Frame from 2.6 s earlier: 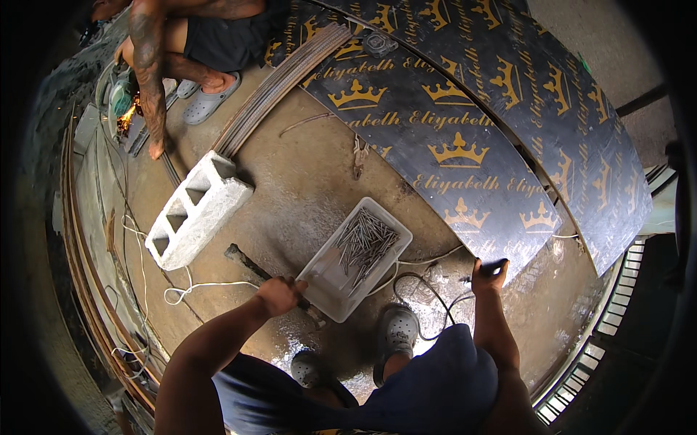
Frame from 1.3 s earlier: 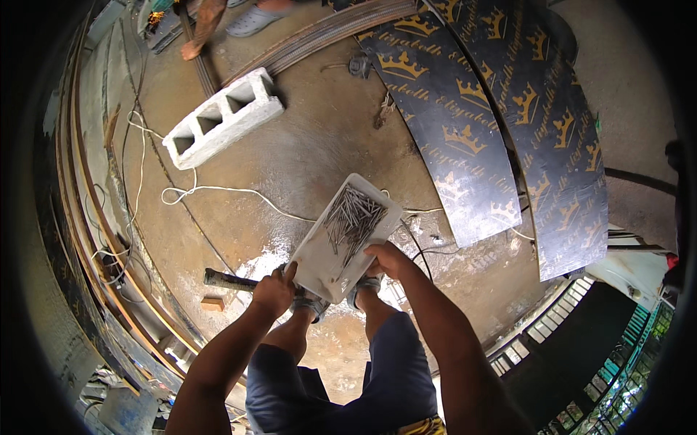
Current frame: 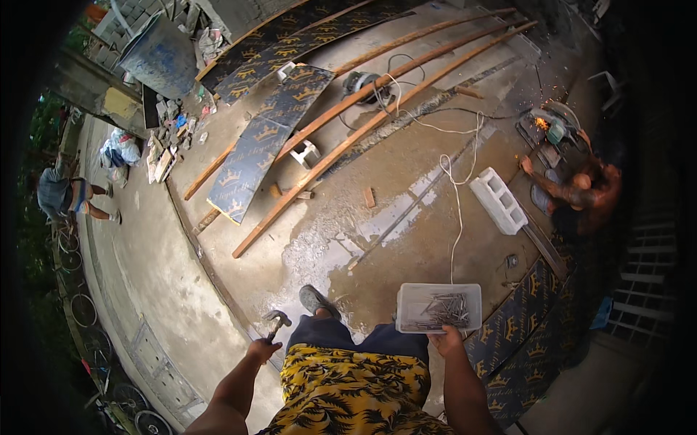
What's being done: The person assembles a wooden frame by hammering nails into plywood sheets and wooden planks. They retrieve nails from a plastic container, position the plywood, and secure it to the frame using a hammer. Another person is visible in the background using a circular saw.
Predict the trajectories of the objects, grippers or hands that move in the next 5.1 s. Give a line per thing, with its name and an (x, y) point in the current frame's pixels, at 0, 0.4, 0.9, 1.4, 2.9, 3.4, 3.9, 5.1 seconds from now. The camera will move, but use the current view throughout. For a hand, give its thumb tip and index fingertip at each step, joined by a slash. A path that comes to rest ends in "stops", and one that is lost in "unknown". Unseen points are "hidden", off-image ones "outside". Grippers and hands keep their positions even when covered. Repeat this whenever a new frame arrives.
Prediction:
claw hammer: (270, 335) (214, 344) (194, 355) (132, 301) (152, 108) (149, 118) (139, 147) (198, 114)
clear plastic container of nails: (439, 308) (396, 280) (266, 187) (213, 165) (218, 83) (201, 118) (194, 122) (189, 118)
left hand: (283, 346)/(271, 352) (222, 351)/(219, 362) (200, 351)/(199, 362) (137, 303)/(133, 308) (157, 106)/(153, 114) (152, 116)/(147, 122) (142, 145)/(138, 149) (193, 121)/(199, 120)
right hand: (446, 325)/(438, 327) (403, 295)/(390, 296) (270, 194)/(272, 202) (208, 172)/(213, 178) (216, 80)/(219, 86) (206, 114)/(205, 121) (192, 123)/(195, 127) (188, 119)/(191, 118)

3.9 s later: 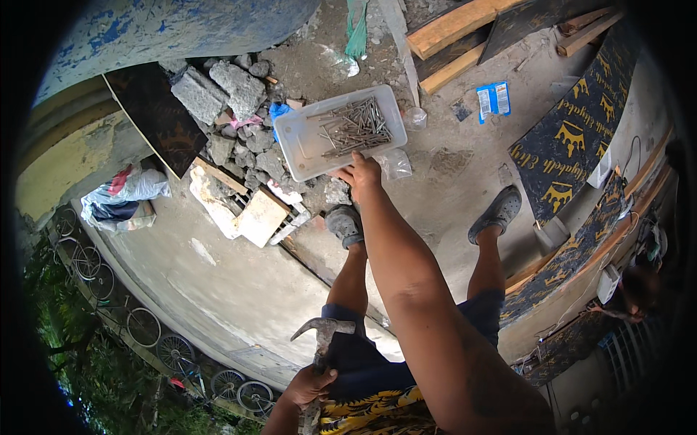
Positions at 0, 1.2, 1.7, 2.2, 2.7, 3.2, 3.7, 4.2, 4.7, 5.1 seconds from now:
claw hammer: (319, 364) (444, 203) (454, 204) (449, 206) (455, 206) (460, 205) stops
clear plastic container of nails: (340, 132) (322, 119) stops
left hand: (339, 367)/(331, 373) (333, 129)/(345, 120) (348, 127)/(363, 119) (299, 119)/(294, 116) (333, 109)/(329, 106) (353, 120)/(348, 122) (352, 119)/(345, 123) (343, 117)/(338, 117) (359, 117)/(350, 121) (334, 116)/(333, 114)
right hand: (355, 155)/(356, 156) (435, 239)/(445, 237) (446, 237)/(453, 234) (444, 240)/(449, 232) (449, 241)/(451, 232) (456, 241)/(454, 231) (463, 240)/(463, 233) stops

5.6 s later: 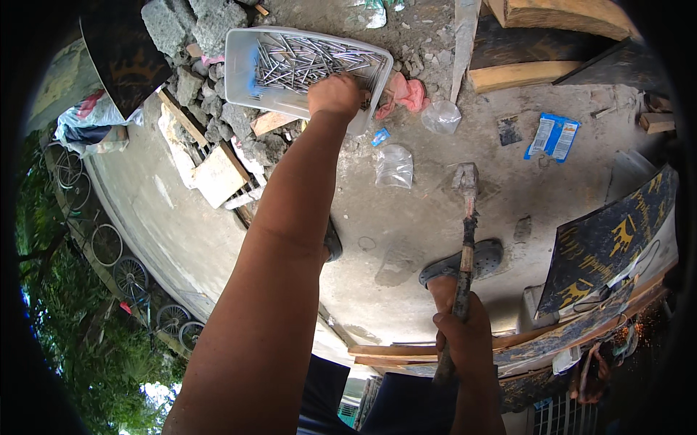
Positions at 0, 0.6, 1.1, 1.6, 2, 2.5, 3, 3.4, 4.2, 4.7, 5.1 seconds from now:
claw hammer: (466, 268) (463, 273) (463, 271) (457, 270) (418, 324) (306, 395) (368, 420) outside outside (436, 428) (421, 429)
small bunch of nails: hidden hidden hidden (313, 84) (319, 330) hidden hidden hidden hidden hidden hidden
left hand: (364, 91)/(346, 87) (349, 86)/(344, 90) (354, 84)/(350, 89) (325, 86)/(323, 102) (314, 340)/(319, 343) (257, 415)/(250, 405) outside outside (425, 416)/(415, 420) (442, 429)/(426, 422) outside
right hand: (441, 317)/(449, 307) (440, 321)/(442, 300) (439, 322)/(444, 305) (428, 311)/(437, 301) (369, 358)/(388, 315) (263, 407)/(269, 394) (340, 434)/(334, 423) outside outside outside outside

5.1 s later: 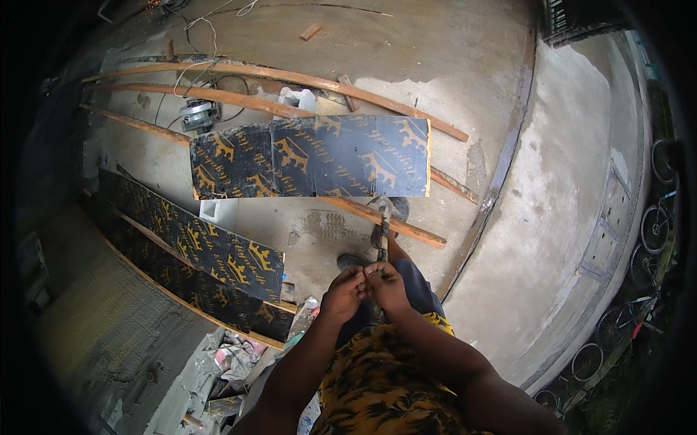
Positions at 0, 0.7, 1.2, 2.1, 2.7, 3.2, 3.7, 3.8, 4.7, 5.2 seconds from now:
claw hammer: (382, 250) (385, 224) (432, 194) (445, 163) (440, 188) (434, 188) (425, 183) (421, 182) (405, 234) (405, 247)
short black plywood panel with gold crowns: (307, 157) (307, 157) (311, 166) (308, 172) (286, 161) (300, 163) (302, 158) (304, 156) (310, 158) (310, 158)
small bunch of nails: hidden hidden hidden hidden hidden hidden hidden hidden (374, 213) (378, 236)
left hand: (356, 272)/(362, 271) (305, 185)/(305, 197) (266, 195)/(273, 207) (253, 197)/(259, 204) (236, 177)/(236, 189) (251, 177)/(252, 189) (279, 182)/(283, 190) (296, 188)/(300, 193) (368, 208)/(372, 205) (378, 230)/(381, 229)
right hand: (369, 269)/(367, 273) (368, 239)/(369, 238) (418, 192)/(427, 187) (433, 166)/(437, 161) (430, 192)/(436, 190) (424, 197)/(428, 192) (410, 193)/(420, 186) (404, 197)/(418, 188) (398, 249)/(403, 228) (395, 256)/(398, 243)

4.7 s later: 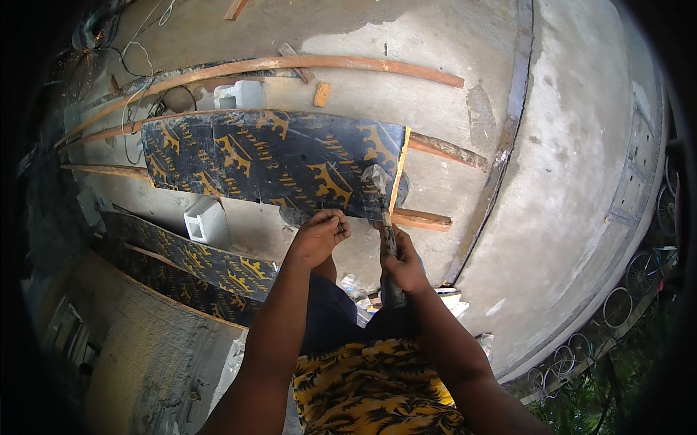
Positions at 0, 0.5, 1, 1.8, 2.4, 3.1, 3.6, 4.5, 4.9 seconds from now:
claw hammer: (389, 237) (392, 252) (351, 293) (394, 303) (465, 268) (475, 263) stops
small bunch of nails: (342, 223) (353, 249) (337, 301) (383, 318) hidden hidden hidden hidden hidden
left hand: (334, 218)/(338, 214) (352, 244)/(357, 240) (332, 296)/(335, 299) (380, 322)/(381, 314) (432, 301)/(426, 297) (417, 293)/(410, 290) (418, 286)/(411, 284) (395, 280)/(395, 280) (398, 280)/(399, 280)
right hand: (382, 258)/(387, 229) (381, 265)/(383, 248) (339, 308)/(339, 311) (384, 322)/(384, 320) (456, 293)/(458, 292) (477, 290)/(474, 284) (475, 285)/(472, 279) stops

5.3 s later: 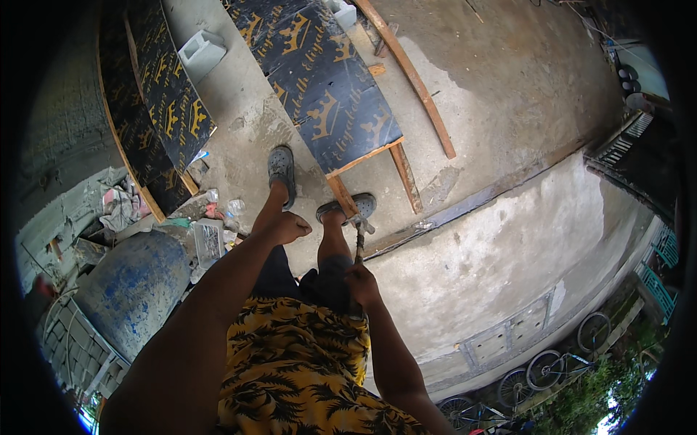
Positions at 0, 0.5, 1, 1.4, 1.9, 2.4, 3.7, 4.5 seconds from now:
claw hammer: (359, 259) (357, 259) (358, 259) (356, 260) (356, 261) (369, 237) (363, 237) (379, 192)
small bunch of nails: hidden hidden hidden hidden (318, 214) (354, 146) (397, 119) (397, 122)
left hand: (310, 232)/(308, 230) (309, 234)/(307, 233) (303, 232)/(302, 232) (309, 224)/(307, 226) (321, 217)/(320, 213) (362, 150)/(360, 145) (401, 126)/(401, 120) (400, 130)/(400, 125)
right hand: (347, 279)/(347, 273) (345, 280)/(345, 273) (345, 280)/(345, 273) (343, 279)/(344, 273) (342, 277)/(343, 271) (353, 250)/(355, 246) (327, 254)/(333, 252) (350, 198)/(358, 198)

